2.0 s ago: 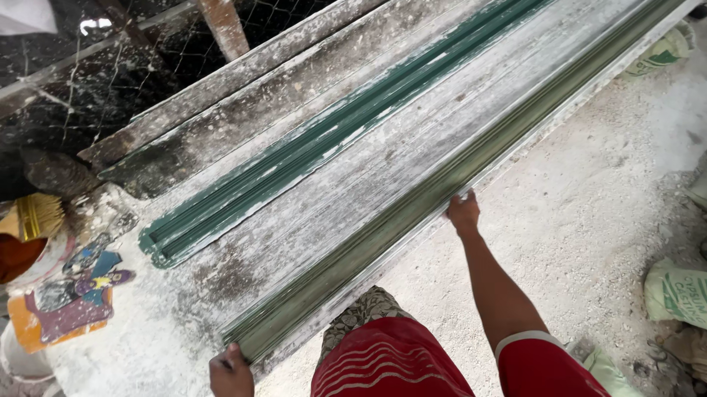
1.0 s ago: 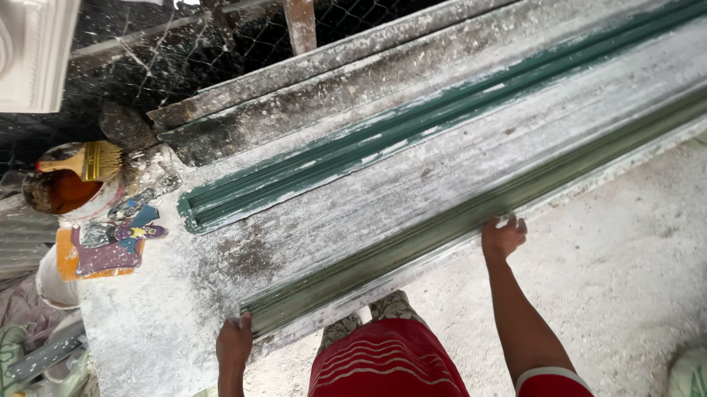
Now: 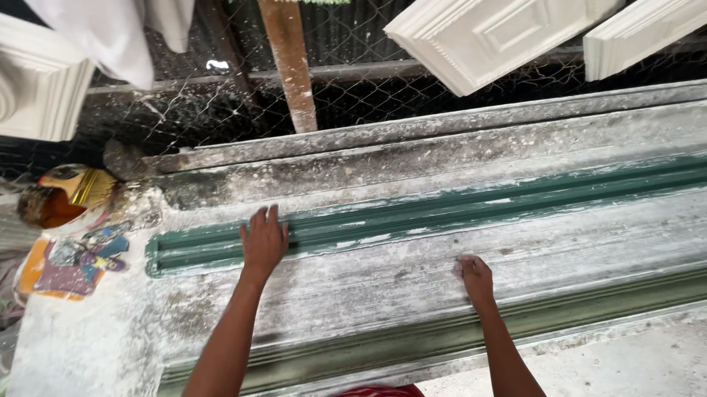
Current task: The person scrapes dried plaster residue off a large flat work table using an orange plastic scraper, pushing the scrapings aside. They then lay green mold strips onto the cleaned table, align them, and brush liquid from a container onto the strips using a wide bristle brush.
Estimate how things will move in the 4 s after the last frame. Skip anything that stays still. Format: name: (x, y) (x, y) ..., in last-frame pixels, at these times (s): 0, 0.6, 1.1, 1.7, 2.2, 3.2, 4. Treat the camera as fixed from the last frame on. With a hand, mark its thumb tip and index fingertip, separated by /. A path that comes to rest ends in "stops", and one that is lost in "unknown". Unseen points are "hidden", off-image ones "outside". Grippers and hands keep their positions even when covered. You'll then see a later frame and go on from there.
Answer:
green mold strip: (442, 154) (432, 163) (427, 177) (431, 208) (509, 259) (500, 261) (494, 258)
left hand: (286, 225)/(273, 205) (294, 177)/(285, 154) (293, 196)/(292, 186) (304, 251)/(308, 250) (314, 355)/(312, 355) (309, 321)/(310, 308) (323, 316)/(320, 274)
right hand: (466, 252)/(456, 257) (465, 255)/(459, 256) (464, 255)/(457, 256) (510, 236)/(492, 231) (537, 262)/(522, 269) (523, 264)/(515, 268) (505, 269)/(499, 284)

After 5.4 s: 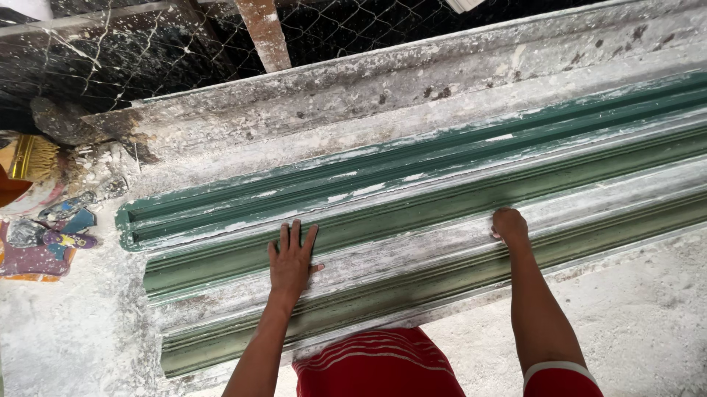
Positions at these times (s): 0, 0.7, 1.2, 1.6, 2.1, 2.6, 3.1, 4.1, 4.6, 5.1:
green mold strip: (458, 204) (457, 204) (458, 196) (458, 196) (458, 196) (458, 196) (458, 196) (405, 214) (375, 225) (433, 219)
teal plaster-flecked mold strip: (431, 158) (431, 158) (445, 165) (438, 158) (433, 138) (406, 121) (394, 95) (316, 110) stops
left hand: (321, 267)/(314, 226) (302, 222)/(290, 199) (302, 222)/(281, 191) (271, 206)/(277, 179) (268, 186)/(276, 163) (264, 152)/(255, 140) (270, 120)/(244, 104) (219, 259)/(198, 250) (170, 296)/(152, 290) (186, 274)/(185, 283)
right hand: (498, 210)/(491, 220) (484, 188)/(490, 197) (469, 152)/(483, 166) (481, 141)/(477, 153) (485, 114)/(518, 123) (468, 81)/(501, 91) (456, 64)/(488, 74) (415, 221)/(416, 207) (360, 255)/(359, 239) (327, 326)/(336, 311)

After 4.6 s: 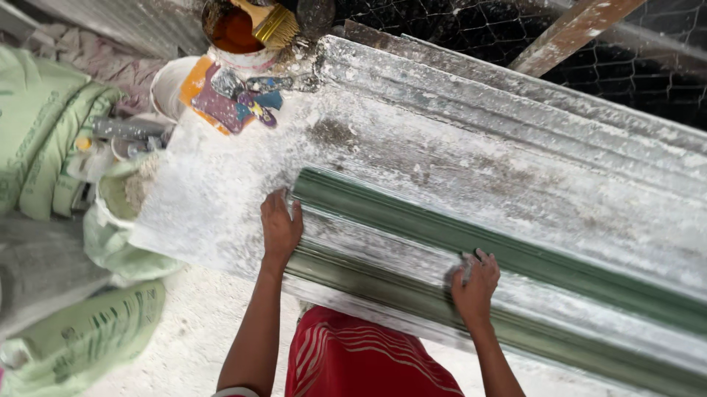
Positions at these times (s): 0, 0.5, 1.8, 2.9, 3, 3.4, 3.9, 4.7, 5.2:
olive green mold strip: (514, 329) (514, 329) (514, 329) (512, 346) (524, 347) (516, 335) (513, 333) (482, 331) (482, 331)
green mold strip: (514, 257) (570, 285) (537, 273) (514, 261) stops
left hand: (296, 204)/(284, 190) (308, 193)/(298, 199) (326, 188)/(310, 195) (300, 251)/(285, 246) (298, 250)/(282, 248) (302, 249)/(289, 248) (311, 255)/(296, 254) (305, 155)/(309, 150) (283, 25)/(261, 27)
right hand: (460, 270)/(467, 256) (402, 311)/(418, 303) (452, 246)/(489, 259) (449, 320)/(484, 338) (451, 319)/(486, 336) (456, 316)/(489, 331) (465, 315)/(500, 329) (380, 230)/(401, 217) (343, 198)/(354, 183)

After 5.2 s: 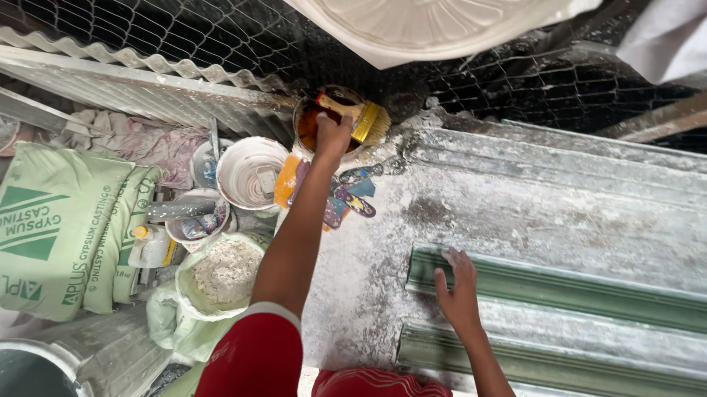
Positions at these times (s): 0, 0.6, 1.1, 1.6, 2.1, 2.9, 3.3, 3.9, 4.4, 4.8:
wide bristle brush: (357, 117) (330, 110) (327, 104) (320, 108) (316, 100) (311, 114) (434, 282) outside outside outside
left hand: (352, 111)/(322, 111) (334, 104)/(323, 107) (336, 109)/(334, 101) (322, 110)/(320, 103) (299, 100)/(297, 93) (281, 122)/(291, 112) (401, 284)/(402, 263) outside outside outside
right hand: (438, 272)/(445, 254) (440, 273)/(438, 262) (441, 271)/(439, 260) (440, 270)/(438, 260) (446, 276)/(444, 264) (461, 286)/(458, 273) (534, 358)/(533, 345) outside outside outside

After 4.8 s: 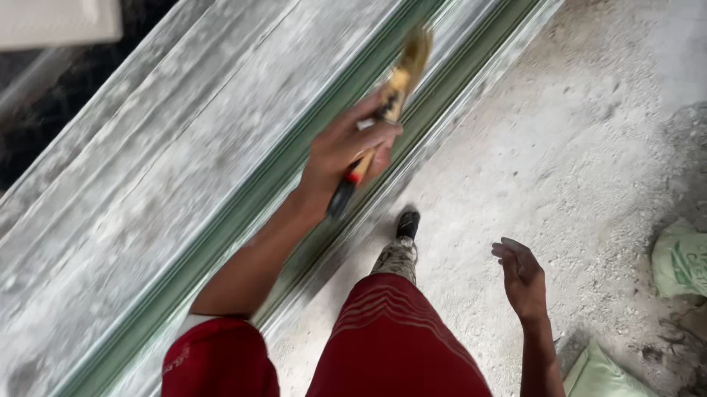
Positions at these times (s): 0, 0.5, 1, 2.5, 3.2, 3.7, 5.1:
wide bristle brush: (394, 94) outside outside outside outside outside (200, 147)
left hand: (390, 145)/(392, 124) outside outside outside outside outside (210, 156)/(201, 145)
right hand: (506, 249)/(504, 238) (587, 139)/(580, 133) (656, 46)/(646, 43) outside outside outside (419, 184)/(413, 175)

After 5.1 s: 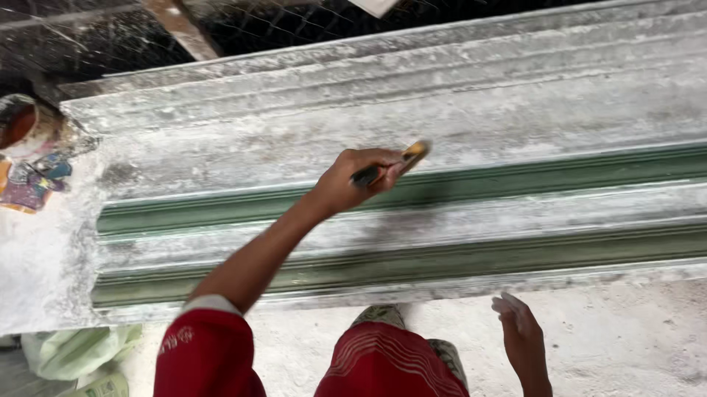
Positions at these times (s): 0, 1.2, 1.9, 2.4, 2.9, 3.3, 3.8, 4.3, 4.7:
wide bristle brush: (402, 162) (41, 190) (47, 195) (165, 273) (175, 298) (185, 307) (90, 312) (217, 303) (317, 292)
left hand: (402, 173)/(404, 162) (37, 217)/(36, 205) outside/(29, 179) (146, 245)/(171, 260) (162, 314)/(182, 295) (175, 317)/(197, 308) (79, 322)/(108, 316) (202, 306)/(227, 301) (304, 297)/(318, 291)
right hand: (503, 305)/(503, 291) (283, 346)/(295, 331) (225, 349)/(239, 335) (221, 388)/(238, 377) (215, 390)/(232, 379) (216, 388)/(233, 376) (207, 367)/(222, 355) (219, 367)/(233, 353) (276, 386)/(289, 375)

